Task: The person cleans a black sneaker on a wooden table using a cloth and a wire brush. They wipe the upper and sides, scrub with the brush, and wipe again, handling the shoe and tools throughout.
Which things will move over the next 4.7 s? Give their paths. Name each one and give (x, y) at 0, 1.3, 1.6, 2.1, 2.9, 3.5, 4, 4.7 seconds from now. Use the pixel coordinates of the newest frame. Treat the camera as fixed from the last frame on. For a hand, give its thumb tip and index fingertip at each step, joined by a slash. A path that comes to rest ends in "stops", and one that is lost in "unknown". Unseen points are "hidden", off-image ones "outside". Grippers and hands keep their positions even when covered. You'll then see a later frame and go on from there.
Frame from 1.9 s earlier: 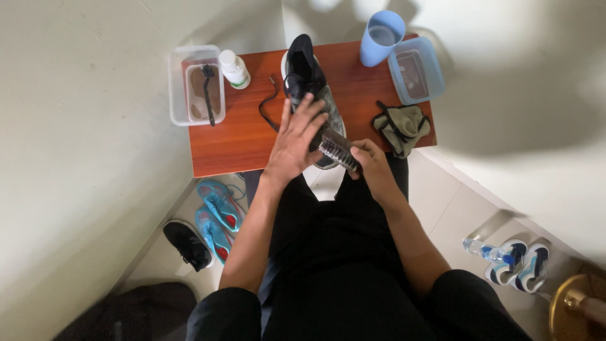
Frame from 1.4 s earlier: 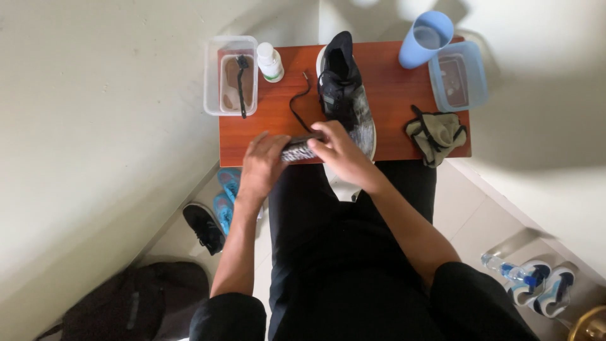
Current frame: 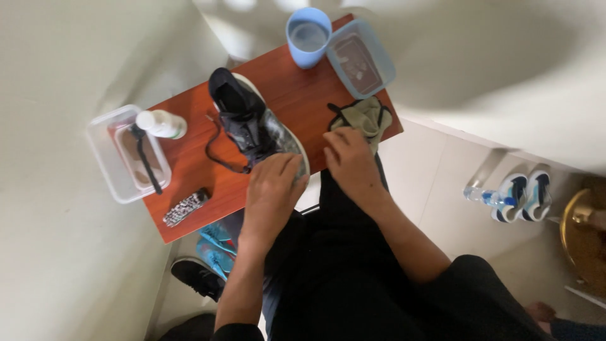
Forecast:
olive cloth with black trim: (364, 120) (317, 134) (298, 130) (290, 142) (288, 151) (288, 153) (278, 144) (284, 135)
black sneaker with white sole: (256, 125) (256, 125) (256, 125) (256, 125) (256, 125) (256, 125) (244, 113) (245, 115)
left hand: (308, 176)/(301, 158) (266, 156)/(265, 149) (246, 157)/(247, 174) (242, 183)/(250, 198) (232, 184)/(244, 199) (300, 189)/(295, 180) (295, 182)/(290, 176) (284, 178)/(279, 166)
right hand: (327, 148)/(324, 135) (290, 129)/(292, 112) (263, 117)/(272, 116) (312, 168)/(304, 160) (317, 171)/(317, 171) (293, 134)/(294, 127) (272, 103)/(265, 77) (283, 203)/(275, 161)

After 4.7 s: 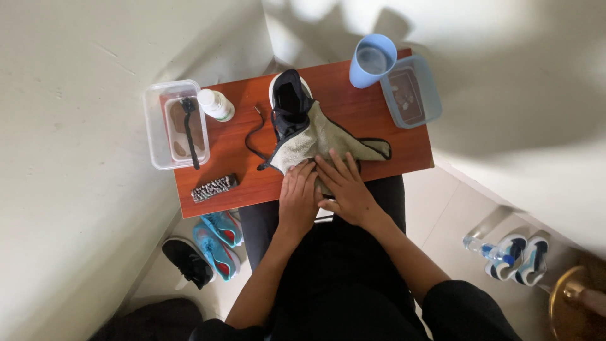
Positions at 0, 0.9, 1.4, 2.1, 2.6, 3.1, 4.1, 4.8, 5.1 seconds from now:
olive cloth with black trim: (324, 144) (324, 144) (322, 143) (322, 141) (321, 150) (324, 146) (325, 149) (339, 146) (354, 153)
black sneaker with white sole: (294, 117) (295, 115) (291, 114) (292, 114) (293, 114) (294, 114) (294, 112) (296, 126) (302, 129)
left hand: (319, 184)/(316, 171) (326, 194)/(314, 172) (330, 198)/(311, 160) (331, 201)/(307, 154) (328, 204)/(307, 152) (325, 200)/(306, 152) (315, 204)/(289, 152) (334, 185)/(330, 177) (323, 174)/(319, 161)
right hand: (311, 208)/(312, 166) (308, 206)/(316, 165) (318, 200)/(323, 157) (309, 187)/(314, 154) (302, 152)/(309, 119) (304, 199)/(310, 158) (313, 194)/(318, 187) (323, 182)/(324, 159) (382, 155)/(378, 140)

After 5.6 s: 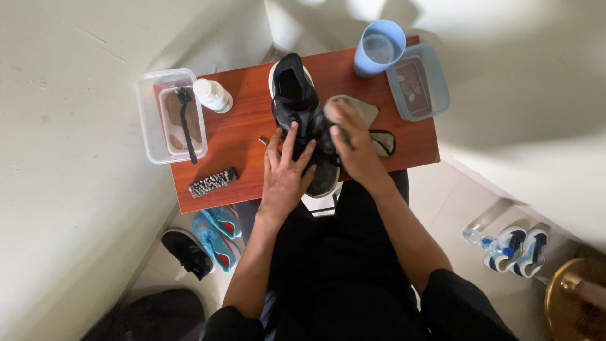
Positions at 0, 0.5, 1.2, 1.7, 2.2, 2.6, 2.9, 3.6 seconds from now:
olive cloth with black trim: (358, 125) (348, 140) (350, 150) (361, 148) (369, 146) (395, 139) (393, 138) (387, 156)
left hand: (313, 167)/(314, 143) (309, 161)/(310, 151) (304, 165)/(306, 149) (277, 184)/(283, 157) (359, 196)/(366, 171) (391, 196)/(399, 168) (367, 183)/(370, 160) (239, 195)/(230, 171)
right hand: (333, 125)/(329, 104) (328, 179)/(323, 166) (320, 192)/(315, 182) (364, 165)/(370, 148) (376, 171)/(369, 155) (404, 164)/(400, 145) (379, 178)/(384, 147) (261, 206)/(251, 186)

